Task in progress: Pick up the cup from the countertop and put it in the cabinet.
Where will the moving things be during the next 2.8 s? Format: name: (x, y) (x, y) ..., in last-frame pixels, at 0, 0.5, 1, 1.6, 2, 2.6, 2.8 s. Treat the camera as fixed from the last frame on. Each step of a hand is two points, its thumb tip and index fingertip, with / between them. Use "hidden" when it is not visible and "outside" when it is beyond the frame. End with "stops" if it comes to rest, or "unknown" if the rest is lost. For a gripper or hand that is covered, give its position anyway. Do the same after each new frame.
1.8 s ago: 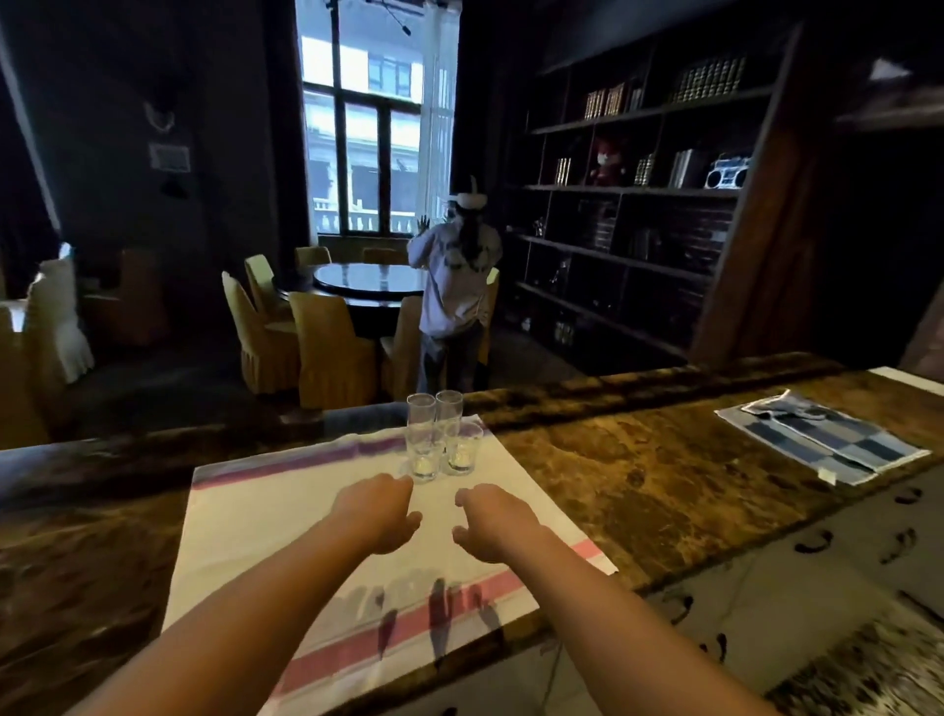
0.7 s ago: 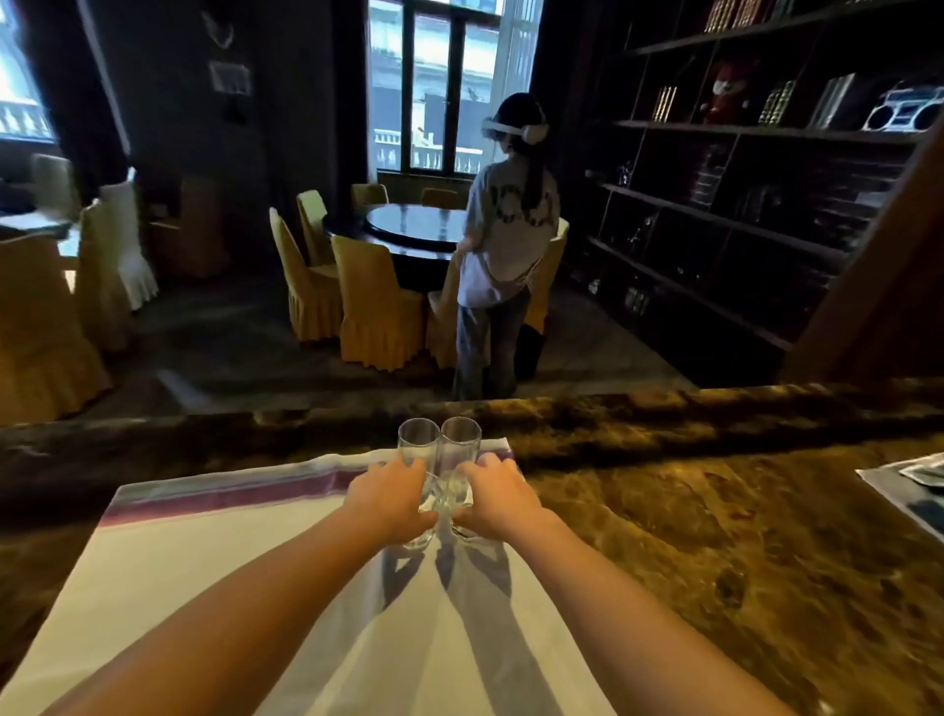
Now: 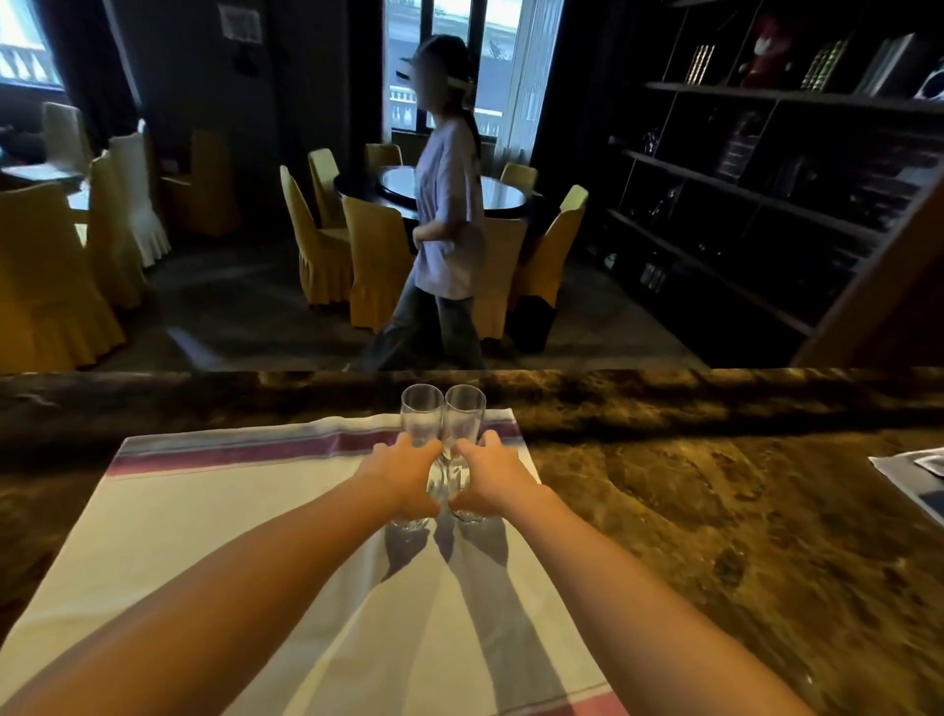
clear drinking glass: (419, 499) (369, 587) outside outside outside outside outside
clear drinking glass: (465, 489) (438, 573) outside outside outside outside outside
left hand: (455, 508)/(445, 446) (410, 599)/(408, 519) outside/(349, 635) outside outside outside outside
right hand: (441, 500)/(450, 445) (421, 577)/(427, 517) outside/(367, 667) outside outside outside outside

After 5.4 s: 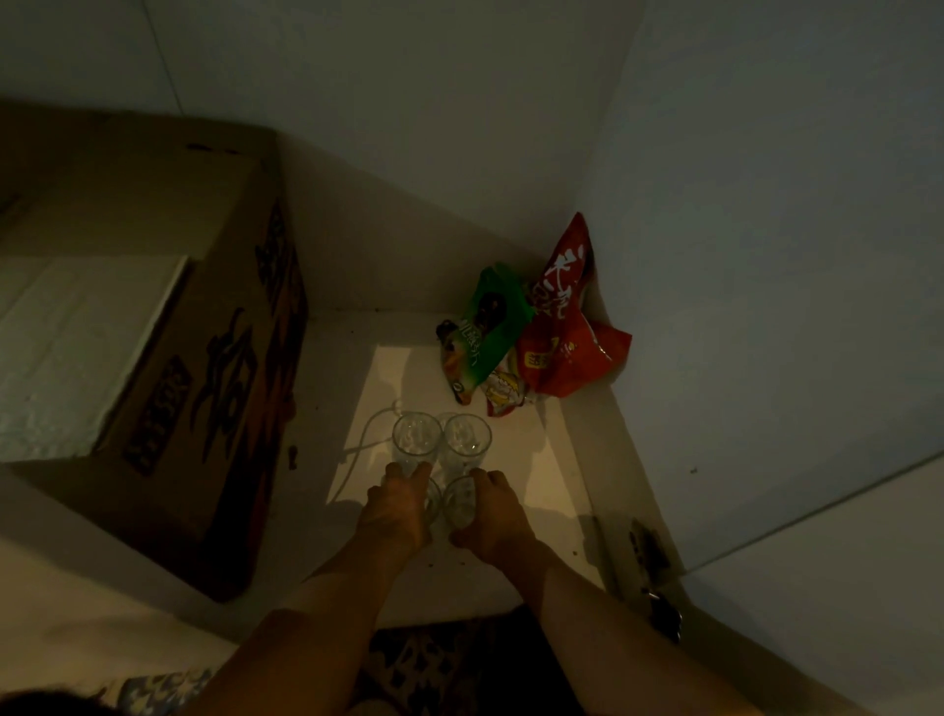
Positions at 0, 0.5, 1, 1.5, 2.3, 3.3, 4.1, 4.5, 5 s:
left hand: (424, 533)/(425, 463) (429, 524)/(428, 461) (436, 574)/(439, 501) unknown
right hand: (450, 538)/(469, 478) (449, 529)/(464, 474) (479, 545)/(492, 489) outside/(819, 690) unknown

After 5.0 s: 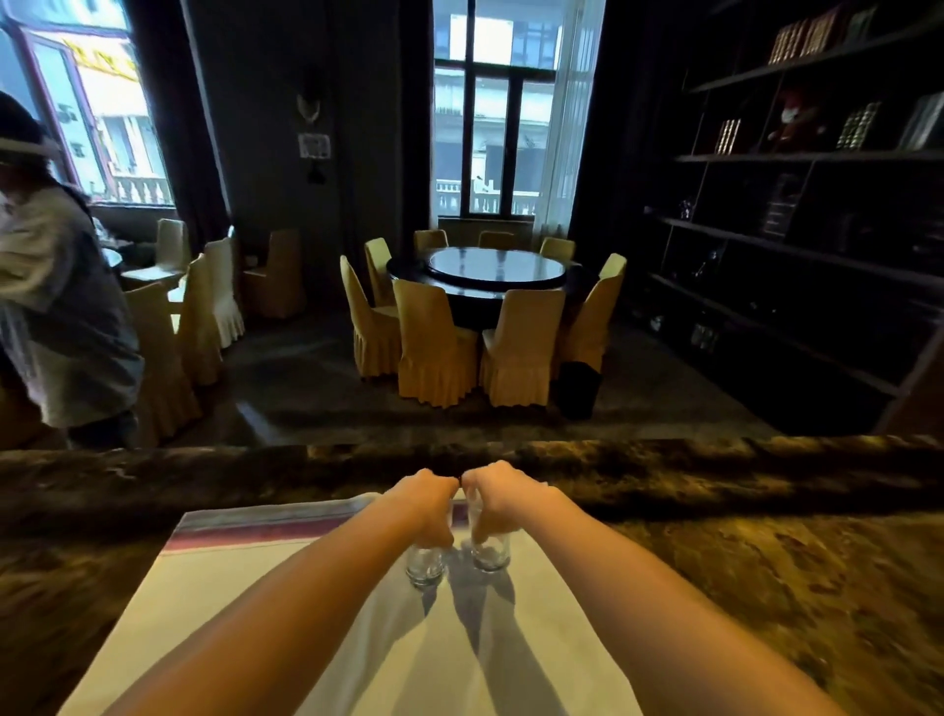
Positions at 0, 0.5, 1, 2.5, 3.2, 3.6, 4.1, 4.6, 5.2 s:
clear drinking glass: (428, 551) outside outside outside outside outside outside outside outside
clear drinking glass: (488, 534) (393, 710) outside outside outside outside outside outside outside
left hand: (452, 547)/(455, 503) (318, 703)/(347, 618) outside outside outside outside outside outside outside
right hand: (471, 540)/(465, 497) (372, 698)/(362, 632) outside outside outside outside outside outside outside

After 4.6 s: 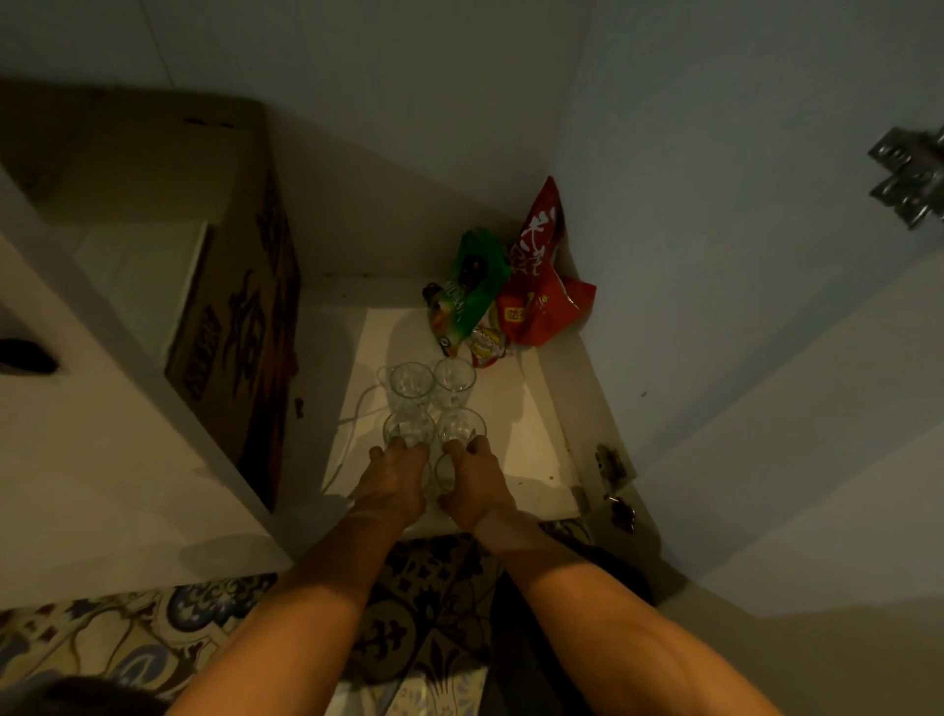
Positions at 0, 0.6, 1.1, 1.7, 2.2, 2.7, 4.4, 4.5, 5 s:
clear drinking glass: (417, 471) (421, 459) (422, 457) (440, 438) (440, 438) (440, 438) (440, 438) (440, 438) hidden
clear drinking glass: (448, 472) (452, 458) (456, 457) (483, 451) (483, 451) (483, 451) (483, 451) (483, 451) hidden
white cabinet door: (841, 546) (841, 546) (841, 546) (841, 546) (841, 546) outside outside outside (436, 593)
left hand: (417, 492)/(422, 450) (423, 472)/(429, 430) (424, 485)/(428, 420) (467, 471)/(447, 438) unknown
right hand: (447, 494)/(446, 444) (454, 483)/(451, 437) (461, 479)/(462, 423) (508, 461)/(514, 440) unknown

